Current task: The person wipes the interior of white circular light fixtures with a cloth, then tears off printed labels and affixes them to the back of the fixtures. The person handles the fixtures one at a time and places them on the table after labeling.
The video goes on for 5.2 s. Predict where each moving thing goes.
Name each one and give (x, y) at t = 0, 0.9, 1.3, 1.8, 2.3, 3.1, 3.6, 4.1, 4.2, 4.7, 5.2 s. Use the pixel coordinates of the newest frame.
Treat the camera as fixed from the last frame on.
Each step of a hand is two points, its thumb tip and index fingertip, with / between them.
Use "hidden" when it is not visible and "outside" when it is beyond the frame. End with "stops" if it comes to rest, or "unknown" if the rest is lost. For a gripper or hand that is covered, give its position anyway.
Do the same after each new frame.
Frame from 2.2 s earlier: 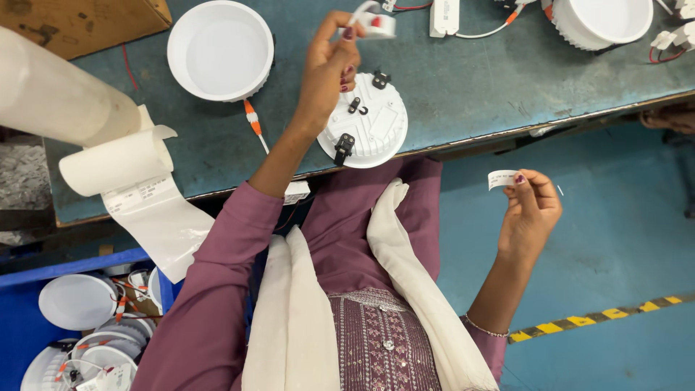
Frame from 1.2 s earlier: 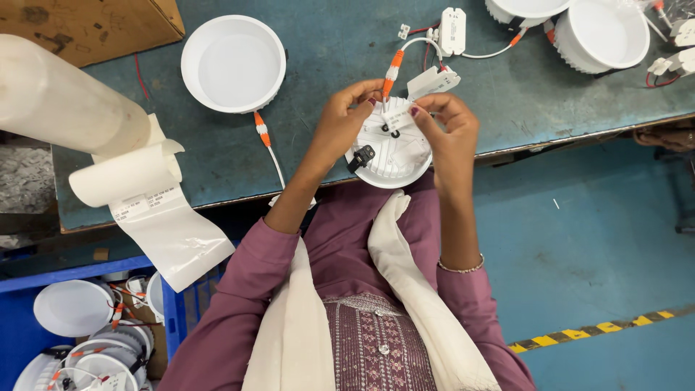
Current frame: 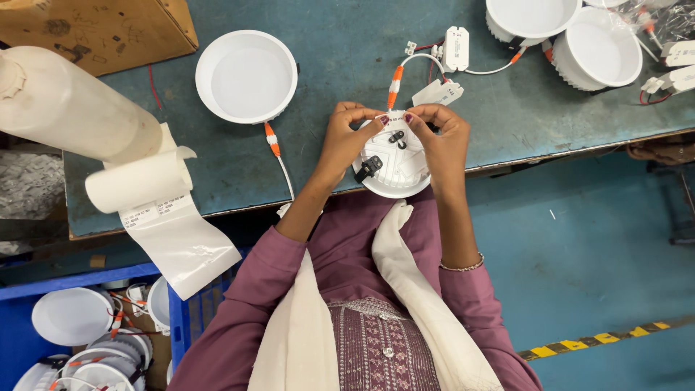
right hand: (406, 117)/(409, 115) (406, 116)/(409, 116) (408, 115)/(410, 114) (408, 117)/(416, 108) (407, 117)/(424, 107) (401, 115)/(418, 107) (404, 125)/(414, 111) (394, 128)/(400, 122) stops

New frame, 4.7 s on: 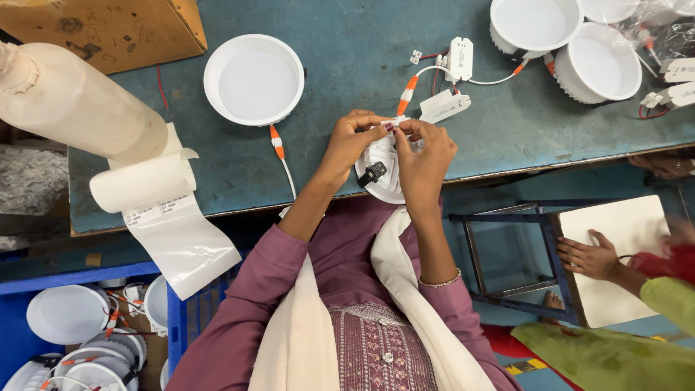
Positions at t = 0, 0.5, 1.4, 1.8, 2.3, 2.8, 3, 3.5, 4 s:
white round light fixture with cable and driver: (394, 161) (395, 160) (392, 164) (392, 163) (393, 163) (392, 165) (393, 166) (403, 164) (421, 164)
small white printed label: (394, 123) (395, 122) (389, 128) (392, 127) (393, 127) (393, 129) (394, 131) (382, 133) (401, 128)
right hand: (394, 132)/(402, 126) (395, 129)/(403, 126) (391, 135)/(401, 132) (394, 135)/(402, 131) (397, 135)/(405, 130) (397, 135)/(403, 131) (397, 137)/(403, 132) (443, 198)/(460, 186) (440, 197)/(435, 178)

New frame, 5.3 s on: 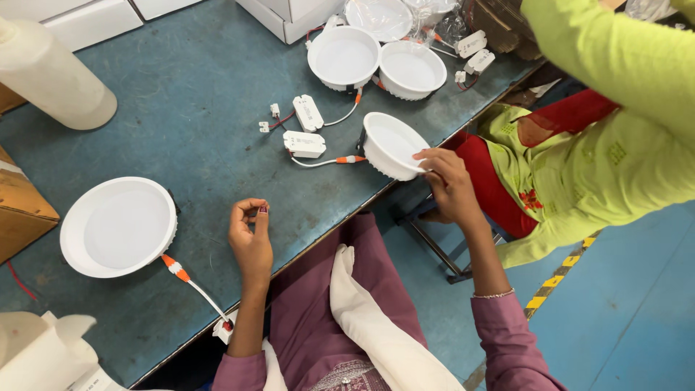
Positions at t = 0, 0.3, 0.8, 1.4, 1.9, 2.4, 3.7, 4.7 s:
white round light fixture with cable and driver: (393, 147) (399, 151) (407, 159) (377, 126) (342, 148) stops
white round light fixture with cable and driver: (118, 227) (118, 227) (118, 227) (118, 227) (118, 227) (130, 255) (241, 250) (241, 250)
roll of labels with trailing backing strip: (49, 361) (49, 361) (49, 361) (49, 361) (49, 361) outside outside outside
left hand: (264, 208)/(263, 204) (304, 204)/(303, 193) (344, 165)/(332, 150) (343, 136)/(341, 130) outside/(120, 387) outside outside outside
right hand: (428, 175)/(422, 169) (439, 162)/(430, 158) (397, 182)/(407, 164) (374, 154)/(379, 141) (238, 247)/(233, 236) (132, 308)/(124, 304) outside outside

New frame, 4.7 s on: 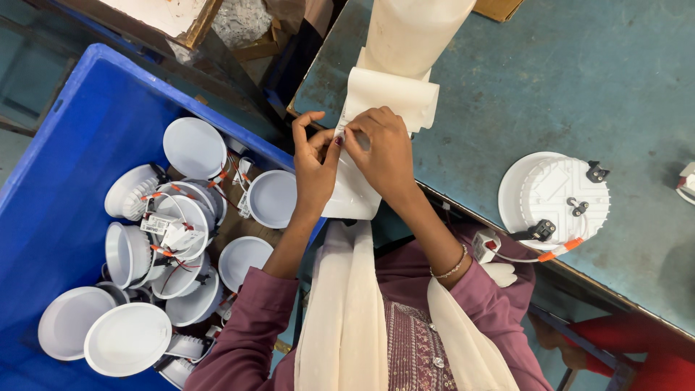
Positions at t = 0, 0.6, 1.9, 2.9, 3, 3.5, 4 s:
small white printed label: (343, 128) (345, 126) (363, 114) (575, 300) (577, 301) (581, 315) (654, 357)
roll of labels with trailing backing strip: (380, 115) (382, 115) (383, 122) (414, 110) stops
left hand: (340, 140)/(322, 113) (340, 139)/(323, 115) (344, 138)/(321, 109) (574, 283)/(566, 304) (577, 292)/(571, 303) (578, 308)/(582, 304) (567, 304)/(565, 295)
right hand: (346, 133)/(351, 132) (349, 131)/(353, 130) (378, 108)/(375, 108) (584, 314)/(600, 309) (581, 315)/(601, 312) (608, 336)/(610, 330) (682, 381)/(686, 376)

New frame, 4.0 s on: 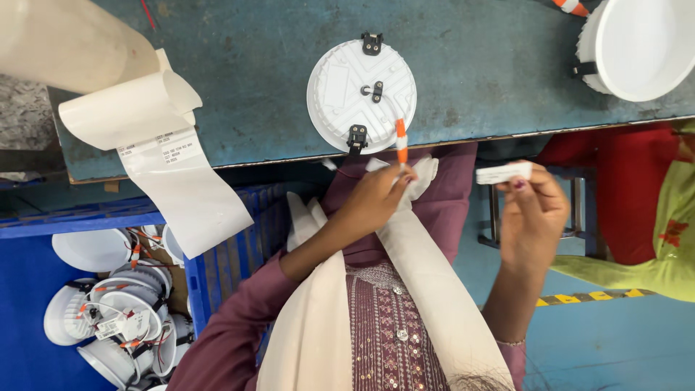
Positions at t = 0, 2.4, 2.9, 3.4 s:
white round light fixture with cable and driver: (362, 96) hidden hidden (423, 103)
small white printed label: (503, 173) (552, 154) (512, 112) hidden
right hand: (521, 181)/(520, 175) (567, 164)/(562, 166) (527, 125)/(525, 121) (488, 74)/(490, 74)

